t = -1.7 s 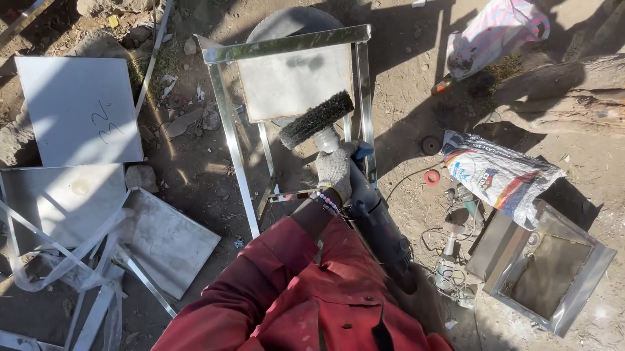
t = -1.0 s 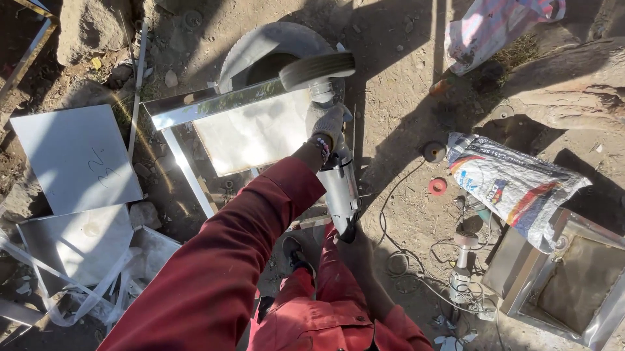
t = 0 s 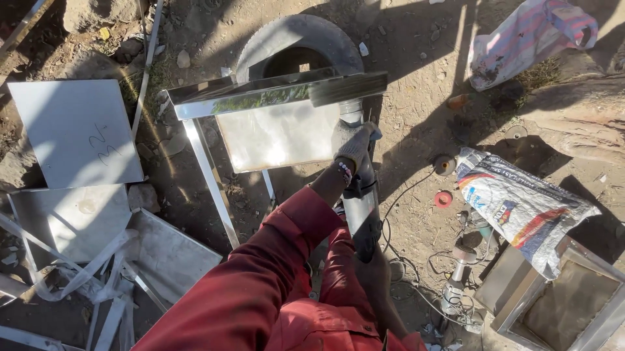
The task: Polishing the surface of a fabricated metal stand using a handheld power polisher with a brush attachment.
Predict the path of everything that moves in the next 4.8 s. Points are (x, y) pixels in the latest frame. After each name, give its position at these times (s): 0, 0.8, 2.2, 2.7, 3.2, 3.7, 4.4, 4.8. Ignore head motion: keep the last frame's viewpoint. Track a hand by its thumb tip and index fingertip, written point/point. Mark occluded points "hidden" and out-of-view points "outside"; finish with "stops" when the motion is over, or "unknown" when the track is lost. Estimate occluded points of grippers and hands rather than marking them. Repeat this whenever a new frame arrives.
power polisher with buffing wheel: (359, 175) (358, 175) (359, 164) (362, 178) (322, 180) (342, 178) (287, 244) (287, 249)
blue polishing compound block: (376, 135) hidden (374, 116) (354, 123) (334, 129) (355, 132) (281, 194) (302, 181)
left hand: (380, 132)/(376, 137) (374, 129)/(372, 132) (370, 111)/(374, 112) (383, 132)/(375, 135) (329, 127)/(337, 125) (348, 129)/(357, 129) (272, 186)/(271, 191) (272, 197)/(269, 196)
right hand: (356, 256)/(364, 250) (352, 254)/(360, 250) (354, 245)/(361, 240) (351, 255)/(357, 249) (331, 255)/(340, 240) (348, 256)/(353, 249) (313, 189)/(317, 182) (300, 178)/(305, 166)

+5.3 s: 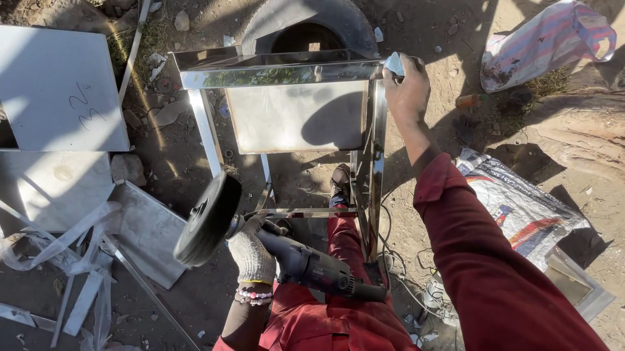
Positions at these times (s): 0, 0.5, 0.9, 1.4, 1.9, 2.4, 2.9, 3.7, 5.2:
power polisher with buffing wheel: (285, 255) (281, 257) (289, 253) (297, 243) (338, 194) (376, 167) (360, 168) (360, 168) (232, 161)
blue polishing compound block: (394, 64) (385, 70) (316, 173) (290, 197) (354, 148) (403, 124) (387, 116) (386, 117) (226, 103)
left hand: (266, 211)/(270, 225) (262, 222)/(261, 228) (271, 203)/(273, 203) (277, 188)/(272, 192) (353, 142)/(347, 146) (405, 111)/(400, 124) (387, 107)/(385, 114) (384, 109)/(377, 113) (223, 102)/(209, 103)
right hand: (386, 69)/(401, 55) (379, 76)/(391, 60) (315, 173)/(323, 164) (347, 243)/(341, 223) (355, 284)/(367, 279) (361, 256)/(365, 247) (362, 254)/(368, 236) (366, 256)/(372, 248) (277, 236)/(284, 222)

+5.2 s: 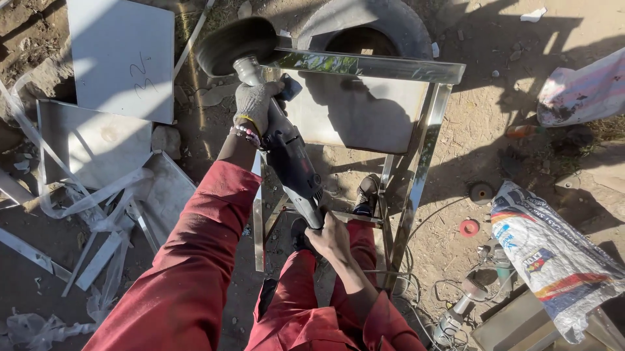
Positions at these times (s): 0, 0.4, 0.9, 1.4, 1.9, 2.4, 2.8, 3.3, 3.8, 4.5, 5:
power polisher with buffing wheel: (281, 146) (320, 173) (313, 203) (305, 191) (360, 192) (422, 166) (369, 152) (419, 163) (294, 144) (426, 181) (382, 173)
blue polishing compound block: (289, 88) (335, 122) (328, 158) (311, 141) (386, 150) (461, 126) (394, 104) (454, 123) (301, 93) (462, 136) (407, 128)
left hand: (287, 86)/(272, 86) (329, 120)/(322, 126) (321, 143)/(310, 152) (303, 126)/(302, 137) (378, 135)/(375, 141) (462, 106)/(454, 111) (390, 87)/(378, 95) (452, 102)/(442, 109) (308, 81)/(284, 88) (461, 120)/(457, 125) (402, 113)/(395, 121)
right hand: (308, 231)/(317, 218) (342, 274)/(356, 256) (334, 157)/(365, 167) (344, 301)/(354, 268) (363, 296)/(386, 273) (386, 251)/(395, 246) (361, 242)/(373, 233) (386, 252)/(393, 244) (316, 228)/(326, 215) (397, 265)/(403, 265) (379, 261)/(385, 250)

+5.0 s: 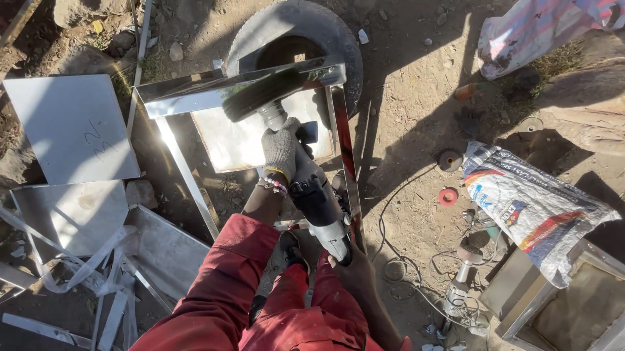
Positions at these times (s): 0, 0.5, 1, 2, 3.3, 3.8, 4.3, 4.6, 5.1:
power polisher with buffing wheel: (305, 177) (328, 174) (205, 175) (300, 169) (339, 179) (245, 180) (235, 186) (239, 156) (273, 228)
blue polishing compound block: (308, 132) (334, 127) (181, 136) (306, 122) (348, 129) (225, 139) (198, 158) (194, 132) (237, 207)
left hand: (297, 120)/(296, 128) (322, 115)/(320, 118) (169, 134)/(169, 143) (294, 108)/(295, 117) (338, 118)/(331, 121) (220, 129)/(221, 137) (178, 155)/(196, 163) (170, 145)/(199, 147) (224, 213)/(235, 212)
right hand: (330, 259)/(338, 246) (343, 256)/(350, 250) (268, 237)/(282, 227) (313, 260)/(320, 253) (346, 265)/(353, 266) (308, 250)/(314, 241) (318, 213)/(327, 195) (332, 191)/(346, 164) (355, 254)/(358, 240)

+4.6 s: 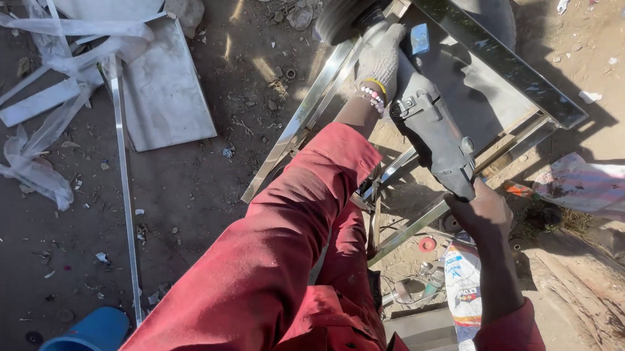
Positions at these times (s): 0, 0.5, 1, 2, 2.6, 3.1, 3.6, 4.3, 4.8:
power polisher with buffing wheel: (412, 98) (347, 175) (296, 229) (293, 243) (324, 208) (281, 248) (335, 198) (304, 223) (376, 152)
blue polishing compound block: (419, 39) (342, 132) (293, 196) (284, 213) (319, 176) (275, 220) (325, 164) (298, 194) (374, 109)
left hand: (402, 30)/(385, 51) (328, 127)/(330, 133) (279, 192)/(277, 196) (280, 206)/(271, 216) (313, 170)/(307, 176) (273, 212)/(265, 223) (321, 157)/(314, 161) (285, 192)/(284, 194) (354, 104)/(341, 107)
right hand: (450, 199)/(472, 185) (395, 252)/(401, 242) (348, 291)/(351, 282) (348, 294)/(349, 283) (370, 277)/(379, 262) (340, 298)/(339, 292) (379, 267)/(390, 254) (359, 286)/(360, 278) (417, 229)/(425, 241)

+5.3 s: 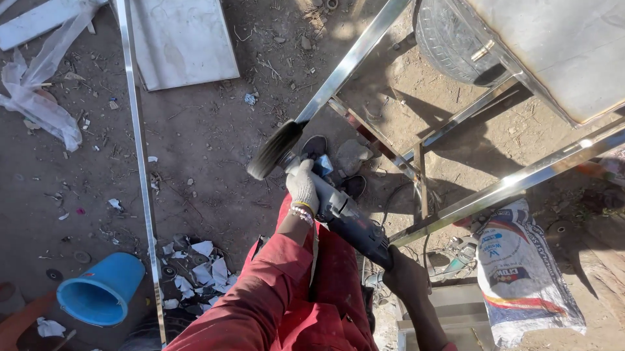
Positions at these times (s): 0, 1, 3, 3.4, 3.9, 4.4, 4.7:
power polisher with buffing wheel: (328, 203) (402, 134) hidden (147, 248) (100, 243) (144, 231) (249, 263)
blue polishing compound block: (323, 166) (407, 83) hidden (157, 228) (162, 250) (195, 242) (220, 222)
stainless steel stand with basin: (532, 73) (532, 73) (558, 46) (575, 73) outside (503, 26) (496, 30)
left hand: (310, 162)/(301, 170) (394, 74)/(394, 87) unknown
right hand: (391, 272)/(389, 259) (449, 219)/(456, 218) (580, 49)/(581, 50) outside outside (602, 96)/(597, 99) (593, 109)/outside

